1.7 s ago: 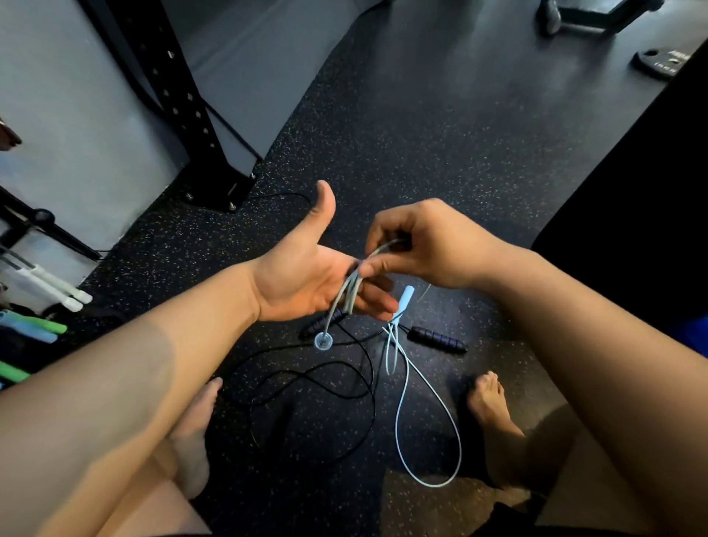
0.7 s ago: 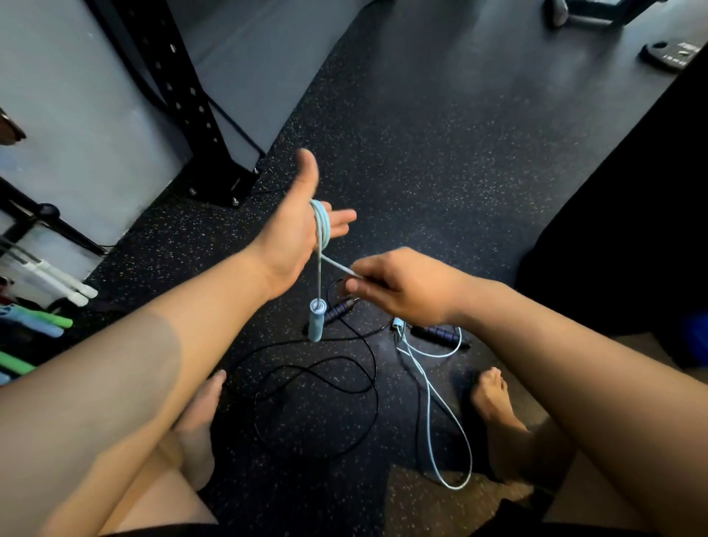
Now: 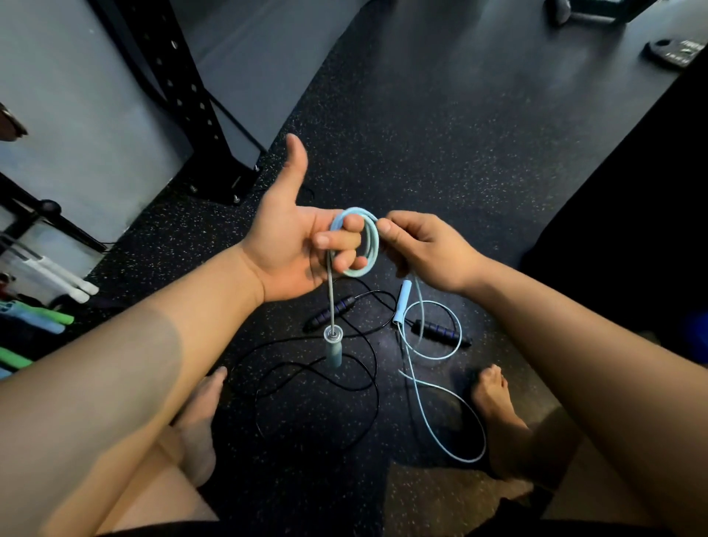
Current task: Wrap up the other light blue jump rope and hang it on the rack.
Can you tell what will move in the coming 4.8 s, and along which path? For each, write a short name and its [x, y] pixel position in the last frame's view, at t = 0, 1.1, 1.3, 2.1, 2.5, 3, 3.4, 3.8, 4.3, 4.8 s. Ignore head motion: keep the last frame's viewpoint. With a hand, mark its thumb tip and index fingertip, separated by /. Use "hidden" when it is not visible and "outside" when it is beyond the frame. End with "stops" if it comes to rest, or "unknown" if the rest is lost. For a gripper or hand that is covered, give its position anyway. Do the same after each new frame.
light blue jump rope: [368, 241] [362, 260] [373, 248] [313, 226] [348, 287] [358, 220] [321, 212] [346, 267] [352, 276] [329, 223]
left hand: [292, 138]/[353, 229] [333, 164]/[361, 271] [292, 140]/[352, 234] [279, 150]/[332, 208] [340, 175]/[375, 283] [239, 137]/[332, 196] [225, 136]/[325, 171] [341, 177]/[392, 275] [353, 183]/[369, 286] [234, 134]/[343, 183]
right hand: [376, 222]/[385, 251] [371, 234]/[392, 253] [376, 224]/[393, 253] [350, 271]/[359, 292] [360, 251]/[388, 259] [374, 235]/[382, 268] [358, 284]/[364, 300] [351, 276]/[367, 276] [363, 254]/[402, 268] [378, 262]/[381, 278]

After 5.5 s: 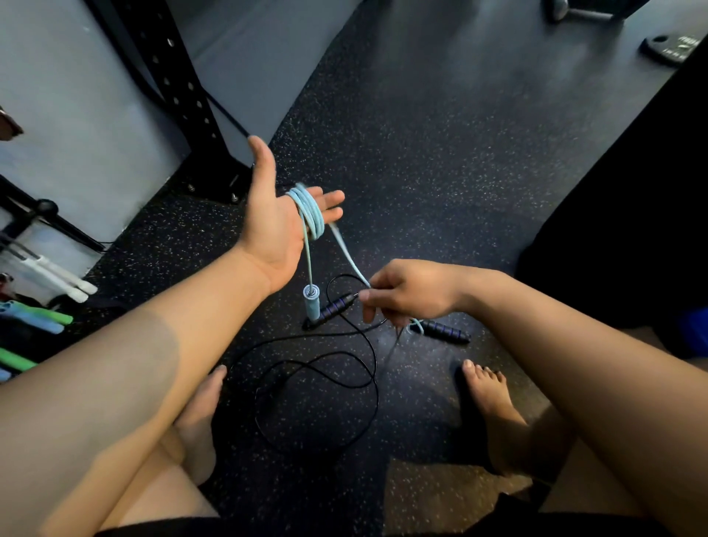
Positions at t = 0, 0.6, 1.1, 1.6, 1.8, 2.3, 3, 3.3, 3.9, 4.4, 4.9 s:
light blue jump rope: [311, 215] [340, 229] [343, 225] [352, 247] [351, 241] [339, 226] [344, 229] [370, 252] [351, 215] [324, 240] [380, 259]
left hand: [252, 148]/[322, 189] [320, 164]/[362, 246] [312, 155]/[366, 240] [352, 179]/[361, 269] [348, 171]/[358, 256] [318, 153]/[373, 237] [298, 150]/[379, 241] [270, 161]/[365, 232] [246, 139]/[348, 194] [300, 164]/[347, 234] [316, 157]/[371, 255]
right hand: [357, 290]/[370, 316] [357, 258]/[383, 284] [376, 216]/[381, 235] [381, 232]/[383, 250] [384, 204]/[414, 227] [365, 244]/[374, 247] [377, 229]/[375, 235] [373, 231]/[374, 236] [383, 236]/[382, 253] [353, 250]/[361, 253] [379, 227]/[385, 240]

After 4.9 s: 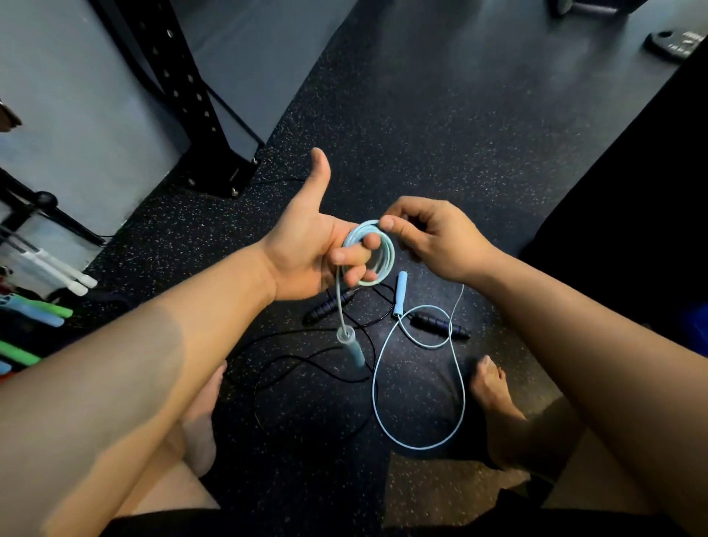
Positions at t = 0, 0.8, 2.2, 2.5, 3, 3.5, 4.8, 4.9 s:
light blue jump rope: [382, 252] [338, 246] [328, 261] [351, 280] [358, 226] [322, 217] [320, 225] [328, 234]
left hand: [318, 149]/[373, 249] [333, 170]/[360, 259] [345, 193]/[350, 242] [354, 192]/[367, 277] [267, 145]/[333, 213] [240, 144]/[332, 179] [260, 145]/[313, 182] [297, 157]/[345, 215]
right hand: [381, 220]/[387, 234] [352, 259]/[366, 265] [350, 269]/[367, 278] [362, 255]/[380, 259] [375, 240]/[387, 263] [353, 277]/[378, 286] [346, 278]/[376, 283] [342, 278]/[367, 283]

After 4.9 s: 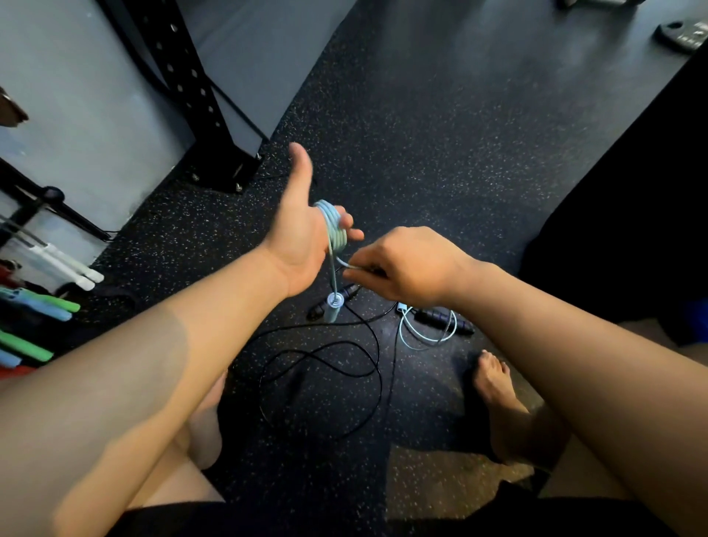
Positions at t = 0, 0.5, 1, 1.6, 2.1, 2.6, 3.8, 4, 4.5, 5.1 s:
light blue jump rope: [333, 227] [349, 282] [383, 255] [305, 213] [364, 256] [383, 228] [359, 257] [379, 268] [360, 199] [315, 202]
left hand: [303, 149]/[350, 208] [369, 195]/[372, 288] [329, 151]/[371, 245] [276, 141]/[311, 178] [354, 170]/[377, 275] [281, 128]/[365, 210] [357, 172]/[371, 277] [339, 152]/[366, 262] [237, 117]/[337, 180] [279, 128]/[328, 176]
right hand: [348, 270]/[372, 275] [351, 266]/[379, 253] [379, 217]/[397, 236] [357, 262]/[374, 292] [371, 226]/[398, 252] [378, 222]/[385, 255] [373, 224]/[395, 248] [371, 215]/[392, 254] [371, 242]/[367, 270] [369, 253]/[382, 279]

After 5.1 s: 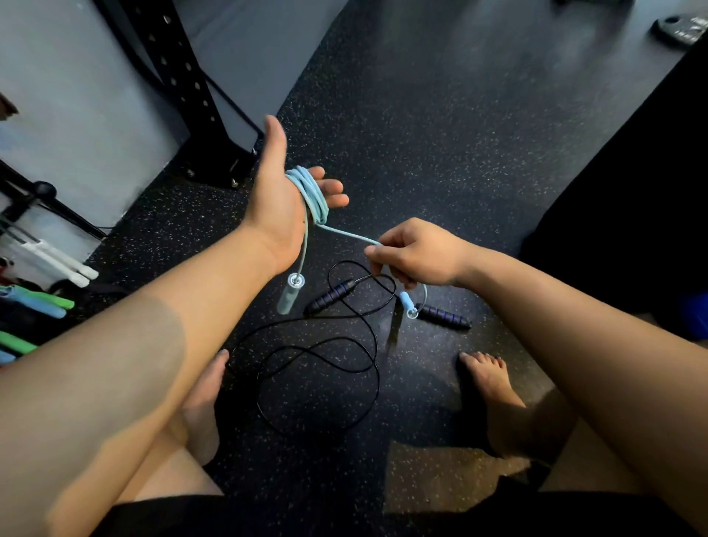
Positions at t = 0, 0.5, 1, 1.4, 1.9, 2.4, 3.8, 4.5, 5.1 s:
light blue jump rope: [311, 196] [335, 246] [372, 265] [338, 212] [314, 208] [342, 274] [335, 221] [128, 302] [42, 306]
left hand: [274, 120]/[325, 170] [349, 172]/[364, 257] [349, 158]/[362, 262] [239, 112]/[339, 172] [288, 135]/[329, 184] [370, 187]/[364, 291] [279, 130]/[324, 218] outside outside
right hand: [365, 248]/[379, 274] [354, 253]/[362, 273] [365, 222]/[386, 256] [366, 254]/[382, 281] [358, 269]/[368, 296] [363, 235]/[388, 260] [342, 213]/[328, 222] [34, 341]/[38, 359] outside

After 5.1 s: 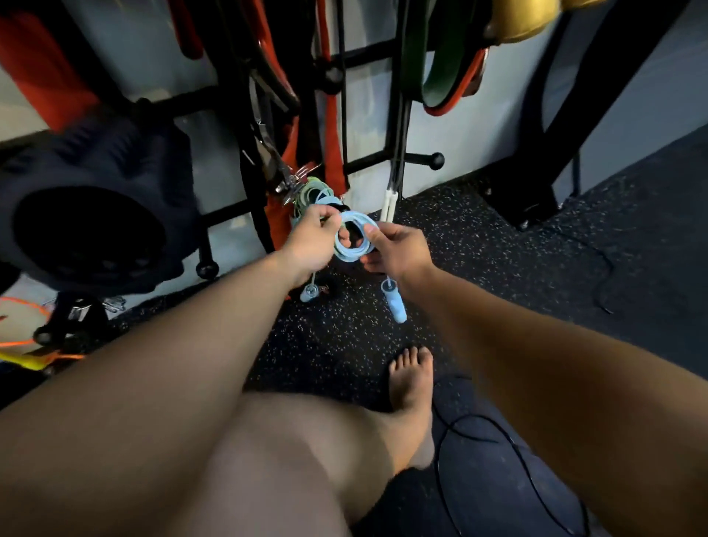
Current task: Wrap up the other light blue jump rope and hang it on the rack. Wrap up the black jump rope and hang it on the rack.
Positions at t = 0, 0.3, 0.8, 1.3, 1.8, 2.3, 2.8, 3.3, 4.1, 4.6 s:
light blue jump rope: [353, 237] [347, 219] [334, 220] [330, 211] [324, 222] stops
black jump rope: [487, 437] [487, 437] [487, 437] [487, 437] [487, 437] [487, 437] [487, 437] [524, 440] [602, 449] [609, 461]
left hand: [335, 215]/[338, 215] [330, 203]/[326, 198] [315, 204]/[313, 200] [317, 204]/[312, 211] [366, 255]/[359, 255] [544, 395]/[535, 390] [570, 426]/[560, 408] [580, 421]/[582, 405] outside outside
right hand: [367, 226]/[359, 232] [357, 203]/[350, 204] [342, 204]/[339, 202] [331, 201]/[336, 195] [414, 254]/[411, 251] [600, 420]/[591, 413] [609, 446]/[601, 438] [651, 442]/[674, 417] outside outside

